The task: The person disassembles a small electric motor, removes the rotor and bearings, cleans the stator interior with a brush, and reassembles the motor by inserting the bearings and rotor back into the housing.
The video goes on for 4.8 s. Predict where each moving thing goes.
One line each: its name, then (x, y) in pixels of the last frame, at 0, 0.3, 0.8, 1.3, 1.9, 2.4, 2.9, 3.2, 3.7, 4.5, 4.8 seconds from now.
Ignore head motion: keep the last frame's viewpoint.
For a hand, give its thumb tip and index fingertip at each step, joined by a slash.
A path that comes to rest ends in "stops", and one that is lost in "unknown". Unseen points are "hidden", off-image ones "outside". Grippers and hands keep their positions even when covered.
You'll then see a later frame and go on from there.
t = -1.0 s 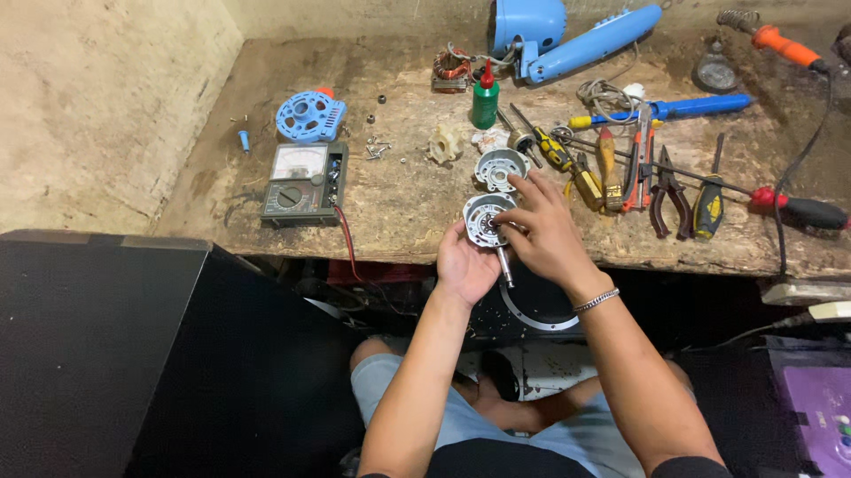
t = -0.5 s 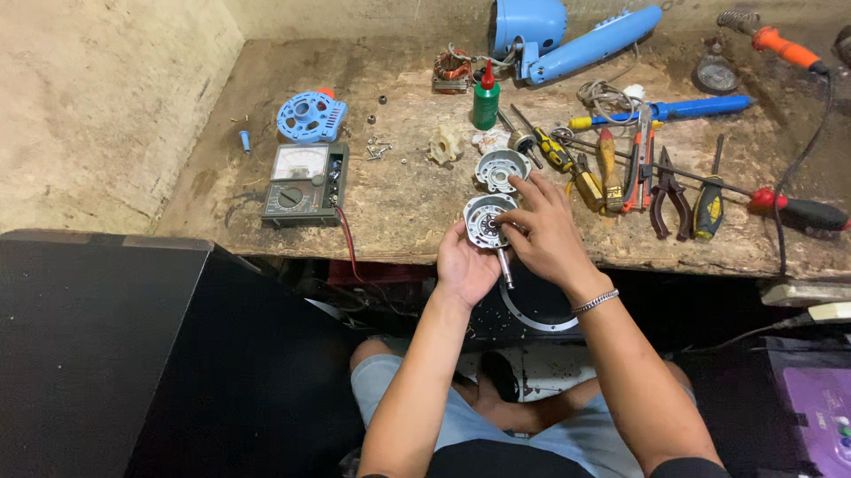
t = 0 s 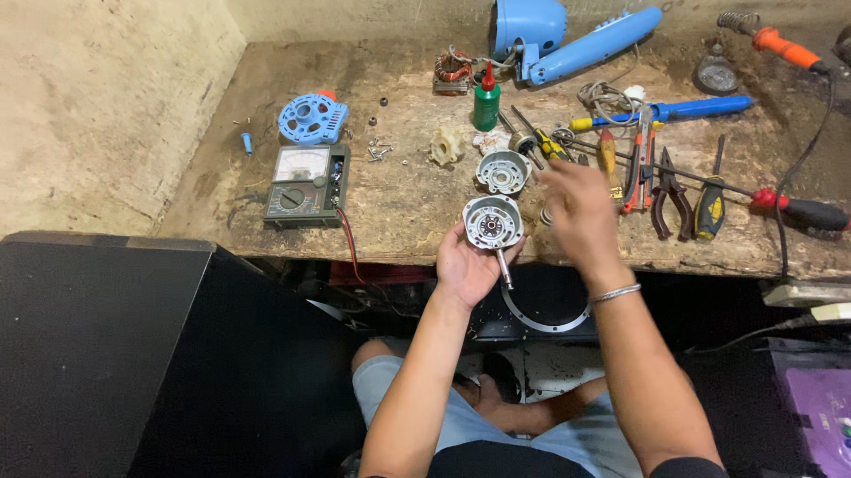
small metal bearing retainer ring: (547, 216) (550, 217) (516, 214) (502, 226) (500, 223) (493, 214) stops
left hand: (467, 217)/(495, 213) (468, 219)/(497, 212) (472, 222)/(502, 211) (474, 222)/(500, 213) (472, 218)/(497, 211) (463, 209)/(489, 198) (463, 209)/(489, 200) (465, 206)/(489, 198) (493, 207)/(487, 197) (476, 211)/(471, 198) (478, 210)/(473, 197)
right hand: (549, 191)/(538, 181) (552, 231)/(544, 205) (516, 231)/(508, 200) (508, 245)/(501, 215) (502, 238)/(501, 213) (500, 231)/(493, 191) (496, 230)/(491, 204) (495, 227)/(490, 201) (498, 226)/(497, 199) (501, 213)/(530, 173) (492, 218)/(507, 184)

